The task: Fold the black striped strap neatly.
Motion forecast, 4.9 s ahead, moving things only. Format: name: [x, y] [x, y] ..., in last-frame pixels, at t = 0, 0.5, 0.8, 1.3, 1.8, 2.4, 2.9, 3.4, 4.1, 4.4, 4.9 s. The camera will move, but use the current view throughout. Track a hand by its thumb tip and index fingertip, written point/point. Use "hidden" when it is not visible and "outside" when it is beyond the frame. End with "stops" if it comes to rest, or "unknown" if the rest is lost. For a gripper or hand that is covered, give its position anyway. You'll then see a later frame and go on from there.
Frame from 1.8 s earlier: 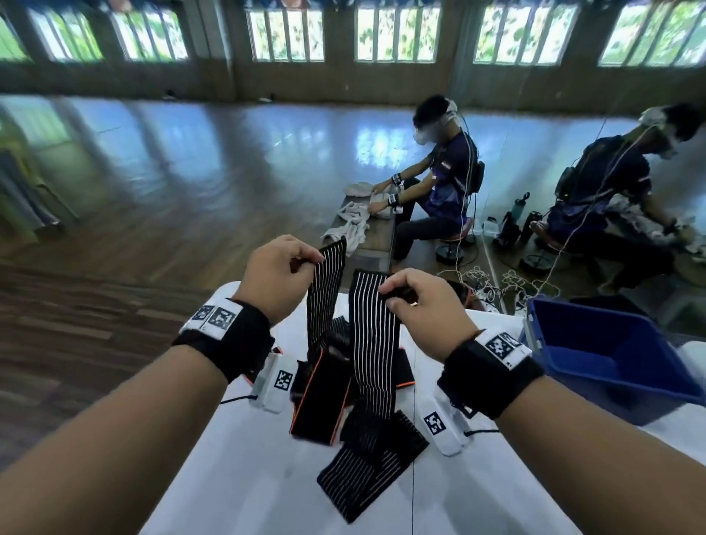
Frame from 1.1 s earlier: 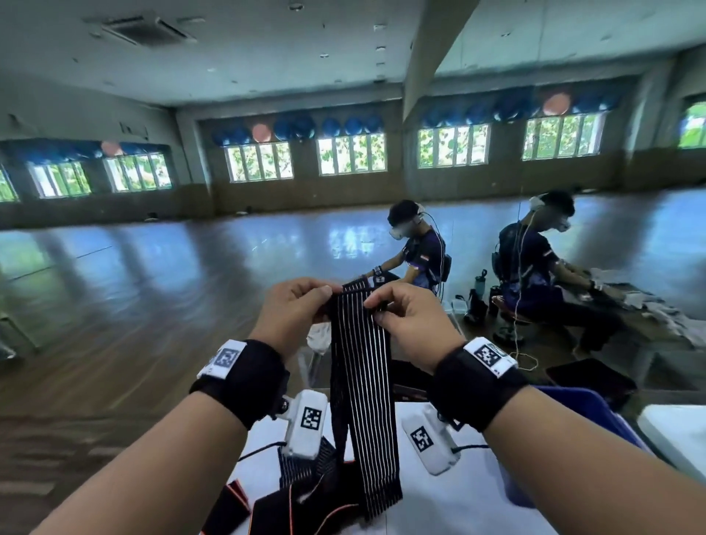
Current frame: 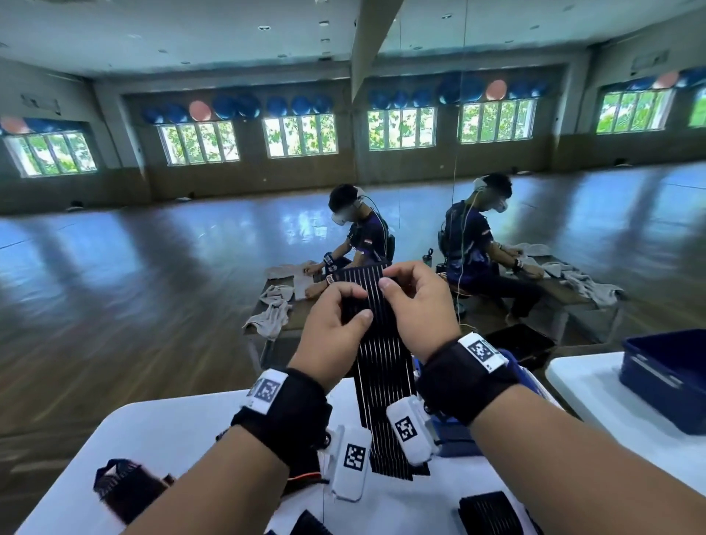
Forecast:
black striped strap (doubled): [382, 364] [376, 403] [382, 495] [404, 531] [401, 527] [403, 529] [406, 532] [409, 530] [416, 534] outside outside
left hand: [368, 314]/[366, 295] [352, 346]/[353, 319] [354, 393]/[356, 374] [369, 436]/[373, 422] [378, 441]/[377, 425] outside outside outside outside outside outside
right hand: [385, 281]/[385, 276] [394, 524]/[382, 476] outside outside outside outside outside outside outside outside outside

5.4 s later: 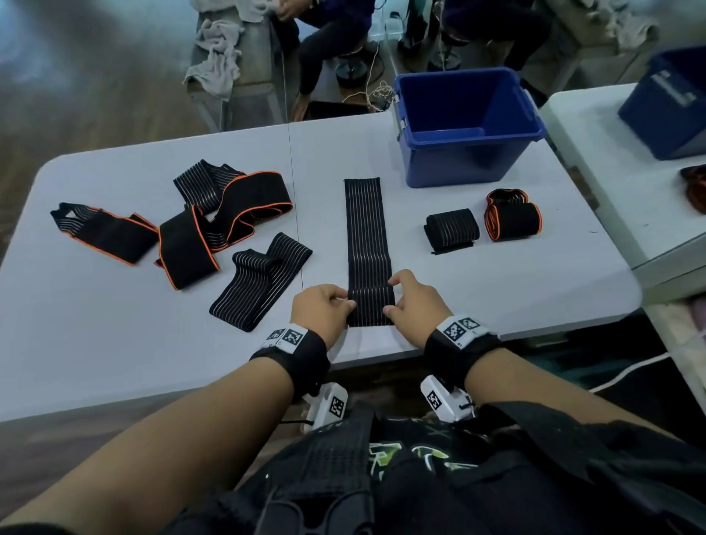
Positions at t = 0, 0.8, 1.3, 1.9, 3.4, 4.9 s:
black striped strap (doubled): [368, 254] [365, 251] [367, 260] [368, 255] [365, 258] [386, 286]
left hand: [352, 300]/[348, 297] [361, 302]/[358, 303] [360, 293]/[348, 311] [356, 290]/[355, 277] [354, 277]/[351, 282] [358, 287]/[350, 286]
right hand: [386, 305]/[391, 284] [382, 297]/[390, 298] [385, 290]/[401, 299] [388, 289]/[389, 268] [383, 280]/[389, 276] [400, 276]/[414, 280]

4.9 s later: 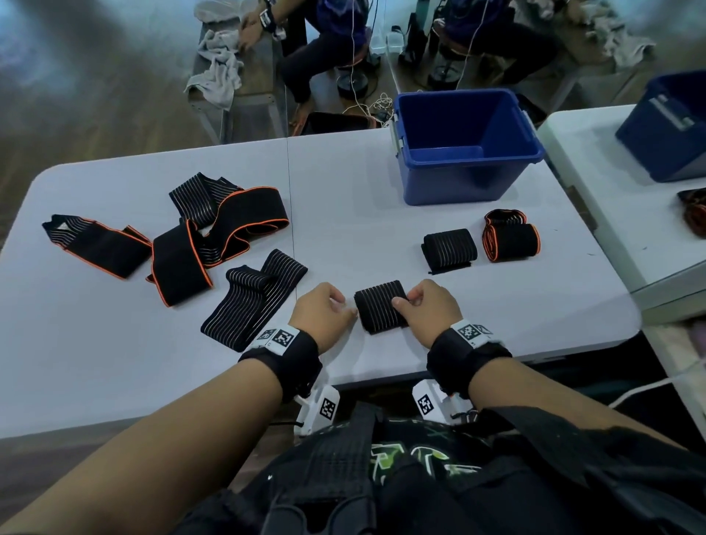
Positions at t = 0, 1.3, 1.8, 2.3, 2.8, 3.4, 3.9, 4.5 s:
black striped strap (doubled): [381, 307] [399, 263] stops
black striped strap: [253, 298] [268, 288] [276, 313] [252, 316] [262, 309] [275, 309] [227, 255] [222, 63]
black striped strap: [201, 196] [201, 196] [201, 196] [201, 196] [201, 196] [204, 197] [170, 159] [208, 79]
left hand: [353, 308]/[344, 306] [244, 268]/[237, 252] [258, 308]/[262, 306] [228, 274]/[227, 268] [180, 198]/[184, 202] [201, 227]/[194, 218] [141, 117]/[166, 111] outside
right hand: [395, 297]/[409, 301] [341, 291]/[340, 292] [291, 308]/[290, 304] [253, 289]/[252, 275] [271, 273]/[265, 264] [301, 300]/[282, 297] [236, 208]/[226, 199] outside

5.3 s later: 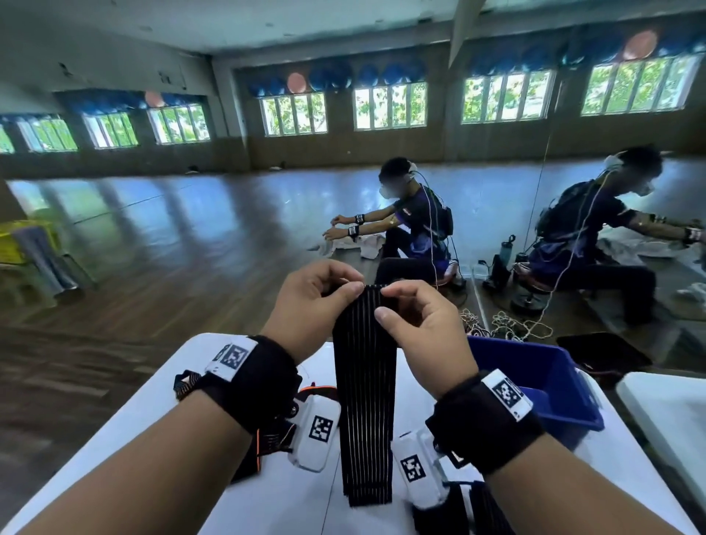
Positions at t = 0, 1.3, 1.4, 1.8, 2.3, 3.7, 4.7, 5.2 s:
black striped strap: [367, 392] [337, 397] [341, 440] [358, 475] [363, 489] [359, 472] [358, 483] [360, 490]
black striped strap: [355, 392] [337, 396] [342, 440] [358, 474] [363, 488] [358, 472] [356, 483] [359, 490]
left hand: [358, 287]/[360, 283] [342, 324]/[343, 297] [348, 330]/[350, 308] [368, 380]/[371, 368] [372, 390]/[380, 382] outside outside outside
right hand: [380, 311]/[383, 296] [313, 532]/[305, 489] outside/[314, 519] outside outside outside outside outside

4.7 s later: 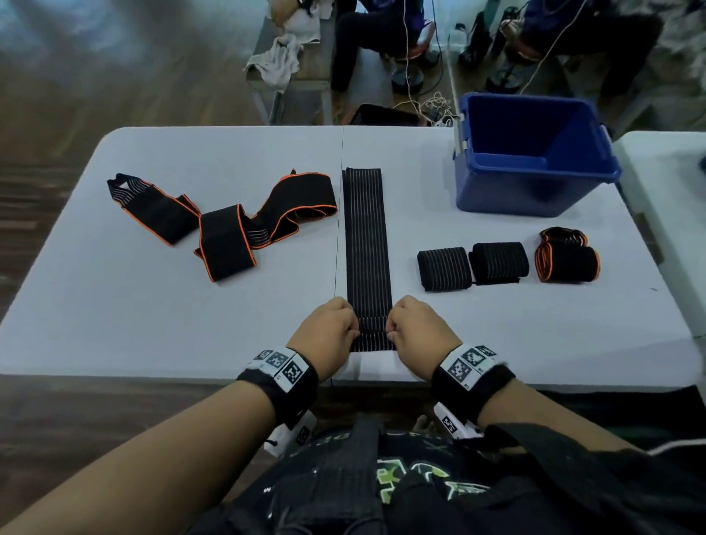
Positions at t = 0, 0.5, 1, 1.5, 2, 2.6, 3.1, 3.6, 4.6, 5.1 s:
left hand: [356, 328]/[354, 333] [354, 330]/[358, 332] [363, 354]/[361, 334] [353, 313]/[344, 309] [352, 316]/[346, 308] [354, 334]/[352, 312] [348, 306]/[345, 309] [351, 302]/[340, 299] [355, 298]/[354, 285] [358, 293]/[345, 286]
right hand: [393, 330]/[390, 334] [393, 333]/[387, 336] [390, 347]/[385, 343] [389, 310]/[389, 319] [387, 310]/[385, 307] [381, 331]/[380, 302] [382, 298]/[397, 321] [381, 302]/[399, 292] [389, 291]/[393, 297] [392, 294]/[404, 279]

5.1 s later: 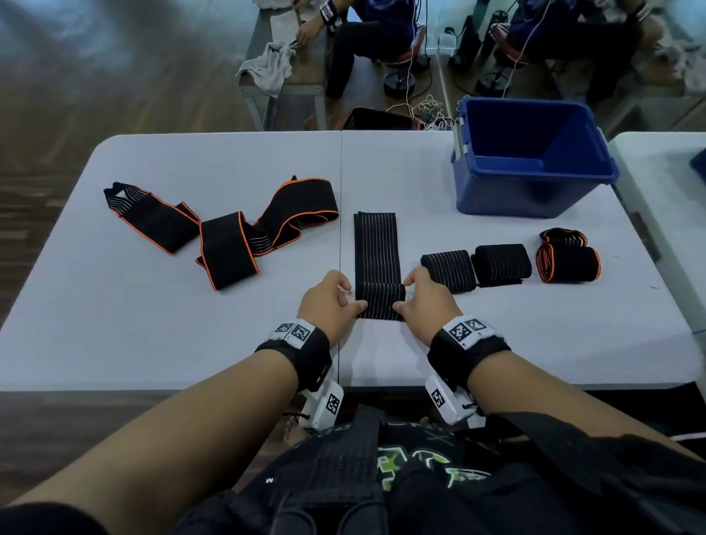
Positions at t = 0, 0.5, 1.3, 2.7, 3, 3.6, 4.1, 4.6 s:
black striped strap: [378, 267] [377, 267] [377, 283] [372, 288] [369, 289] [407, 319] [444, 320] [440, 313]
black striped strap: [376, 267] [375, 267] [374, 283] [372, 288] [369, 289] [407, 319] [444, 320] [440, 313]
left hand: [363, 300]/[350, 293] [367, 310]/[360, 278] [362, 293]/[347, 317] [349, 279]/[346, 282] [345, 277]/[350, 270] [389, 296]/[379, 297] [446, 269]/[445, 254] [452, 282]/[447, 255]
right hand: [397, 300]/[408, 285] [396, 321]/[396, 280] [395, 293]/[405, 287] [387, 284]/[398, 279] [386, 285]/[386, 285] [413, 321]/[422, 293] [459, 322]/[473, 310] [427, 334]/[455, 316]

